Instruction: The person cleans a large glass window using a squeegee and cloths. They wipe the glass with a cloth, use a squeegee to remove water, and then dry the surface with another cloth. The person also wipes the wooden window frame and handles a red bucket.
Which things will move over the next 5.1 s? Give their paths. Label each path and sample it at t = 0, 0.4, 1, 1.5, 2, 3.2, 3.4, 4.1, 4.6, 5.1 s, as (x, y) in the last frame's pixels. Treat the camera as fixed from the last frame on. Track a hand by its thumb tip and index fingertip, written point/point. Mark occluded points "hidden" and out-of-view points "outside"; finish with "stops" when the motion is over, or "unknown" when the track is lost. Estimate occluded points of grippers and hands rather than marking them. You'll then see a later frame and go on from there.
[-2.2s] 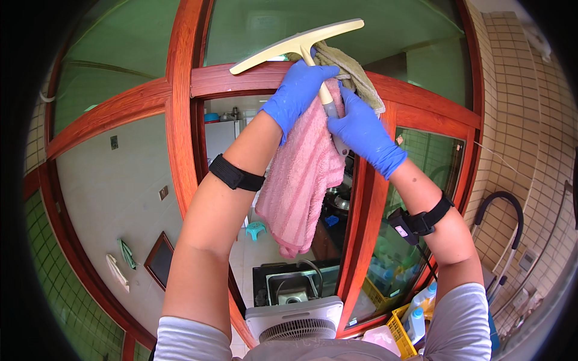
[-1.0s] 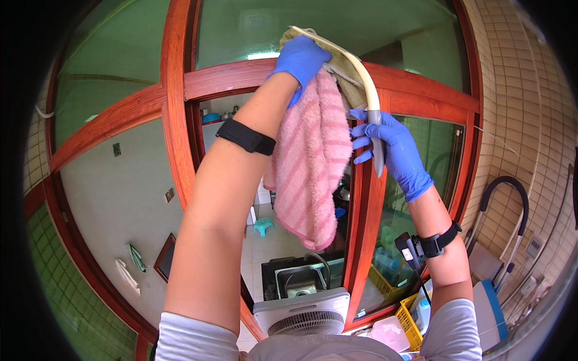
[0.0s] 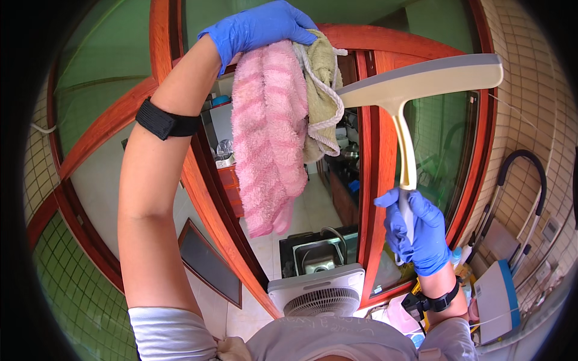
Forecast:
cream squeegee with grey grip: (401, 126) (388, 123) (401, 106) (389, 59) (363, 2) outside outside outside outside outside
pink striped towel: (269, 135) (266, 146) (258, 158) (278, 160) (221, 239) (201, 212) stops
olive green cloth: (321, 95) (341, 100) (354, 133) (372, 51) (338, 1) (317, 12) outside outside (319, 3) outside
left hand: (317, 41)/(318, 37) (317, 44)/(320, 38) (298, 63)/(298, 63) (331, 72)/(340, 47) (234, 140)/(238, 114) (202, 131)/(182, 102) (202, 133)/(182, 103) (205, 135)/(187, 101) (193, 139)/(173, 108) (192, 145)/(177, 113)
right hand: (414, 188)/(374, 198) (395, 186)/(378, 188) (406, 162)/(410, 148) (406, 105)/(414, 73) (361, 13)/outside (374, 5)/outside outside outside (378, 15)/outside outside

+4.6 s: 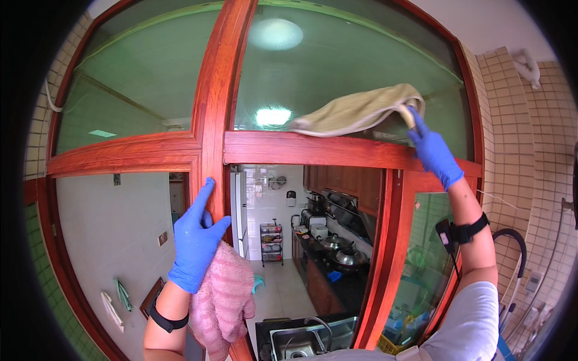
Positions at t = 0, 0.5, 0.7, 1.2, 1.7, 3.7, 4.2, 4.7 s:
cream squeegee with grey grip: (404, 111) (413, 51) (421, 66) (464, 140) (437, 77) hidden hidden hidden
pink striped towel: (223, 298) (225, 300) (227, 300) (230, 316) (228, 318) (214, 330) (207, 335) (211, 332)
olive green cloth: (363, 110) (396, 47) (387, 53) (432, 132) (405, 66) hidden hidden hidden
left hand: (224, 223)/(208, 181) (221, 229)/(211, 189) (217, 230)/(193, 188) (219, 258)/(185, 221) (212, 260)/(179, 224) (207, 253)/(178, 238) (215, 255)/(186, 256) (225, 254)/(204, 253)
right hand: (411, 133)/(414, 108) (416, 60)/(413, 56) (422, 76)/(422, 66) (468, 147)/(466, 139) (439, 86)/(438, 77) unknown

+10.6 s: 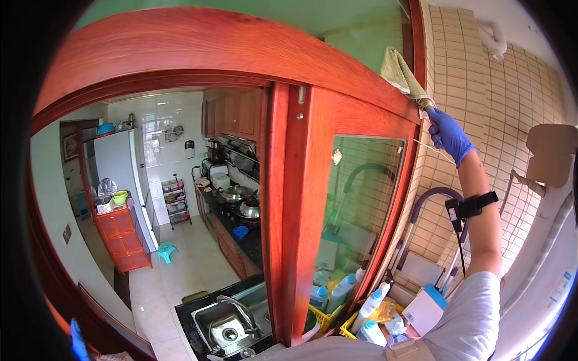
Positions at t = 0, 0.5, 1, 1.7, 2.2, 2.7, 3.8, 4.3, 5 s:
cream squeegee with grey grip: (424, 104) (360, 59) outside hidden outside (413, 101) (442, 103) (413, 107) (403, 47)
olive green cloth: (402, 77) (304, 28) outside hidden (113, 37) (378, 73) (424, 87) (361, 112) (206, 86)
right hand: (428, 104)/(423, 110) (376, 88)/(367, 71) outside unknown

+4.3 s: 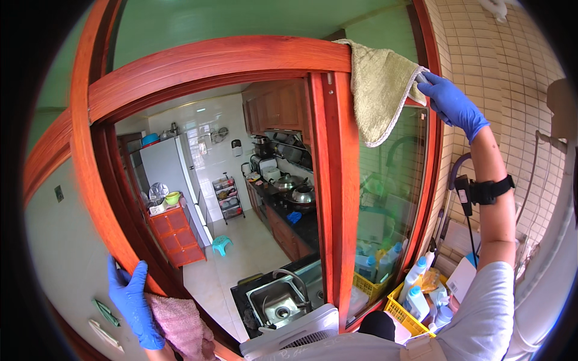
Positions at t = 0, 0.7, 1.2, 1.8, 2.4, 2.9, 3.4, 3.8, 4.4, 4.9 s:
cream squeegee with grey grip: (419, 78) (364, 47) (418, 10) (373, 69) (325, 188) (428, 250) (463, 235) (356, 224) (447, 155) (434, 136)
pink striped towel: (182, 328) (187, 353) (196, 338) (211, 306) (226, 288) (212, 281) (242, 280) (275, 288) (366, 270) (377, 245)
olive green cloth: (381, 88) (279, 83) (459, 32) (419, 83) (339, 197) (282, 222) (285, 216) (276, 208) (285, 265) (304, 315)
left hand: (139, 263)/(118, 251) (172, 274)/(126, 226) (206, 234)/(176, 182) (231, 192)/(198, 132) (244, 176)/(228, 169) (198, 146)/(206, 156) (222, 172)/(220, 181) (267, 196)/(272, 204) (260, 225)/(275, 221) (330, 256)/(334, 225)
right hand: (424, 84)/(419, 78) (369, 60)/(364, 65) (483, 74)/(456, 62) (449, 128)/(404, 118) (379, 222)/(357, 219) (443, 257)/(426, 249) (463, 277)/(460, 271) (330, 285)/(336, 278) (406, 191)/(404, 184) (408, 163)/(412, 154)

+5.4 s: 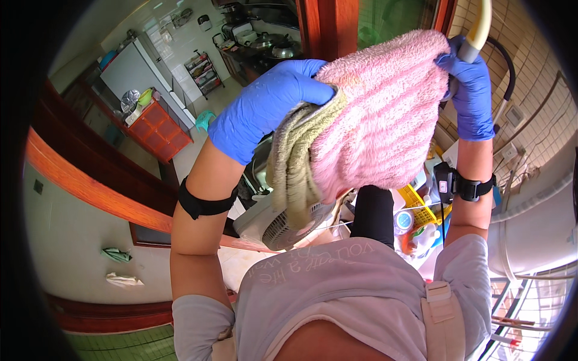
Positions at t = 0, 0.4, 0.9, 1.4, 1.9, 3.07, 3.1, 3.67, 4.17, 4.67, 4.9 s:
cream squeegee with grey grip: (483, 18) (416, 73) (424, 174) (443, 173) (422, 137) (436, 75) (437, 74) hidden hidden hidden hidden
pink striped towel: (379, 113) (348, 135) (347, 114) (360, 107) (364, 112) (447, 77) (443, 68) (411, 33) hidden hidden hidden
olive green cloth: (298, 153) (303, 123) (308, 105) (316, 96) (318, 109) (370, 101) (368, 86) (415, 197) (137, 237) (153, 235) (159, 234)
left hand: (330, 96)/(347, 83) (343, 75)/(348, 70) (357, 48)/(353, 44) (360, 38)/(348, 40) (371, 60)/(366, 56) (407, 39)/(407, 16) (402, 21)/(399, 1) (421, 141)/(443, 107) (102, 190)/(85, 168) (103, 188)/(93, 178) (117, 177)/(99, 165)
right hand: (439, 56)/(444, 51) (414, 129)/(422, 129) (425, 197)/(411, 187) (442, 201)/(422, 202) (419, 172)/(407, 173) (444, 112)/(461, 98) (444, 111)/(461, 97) (450, 75)/(452, 63) unknown

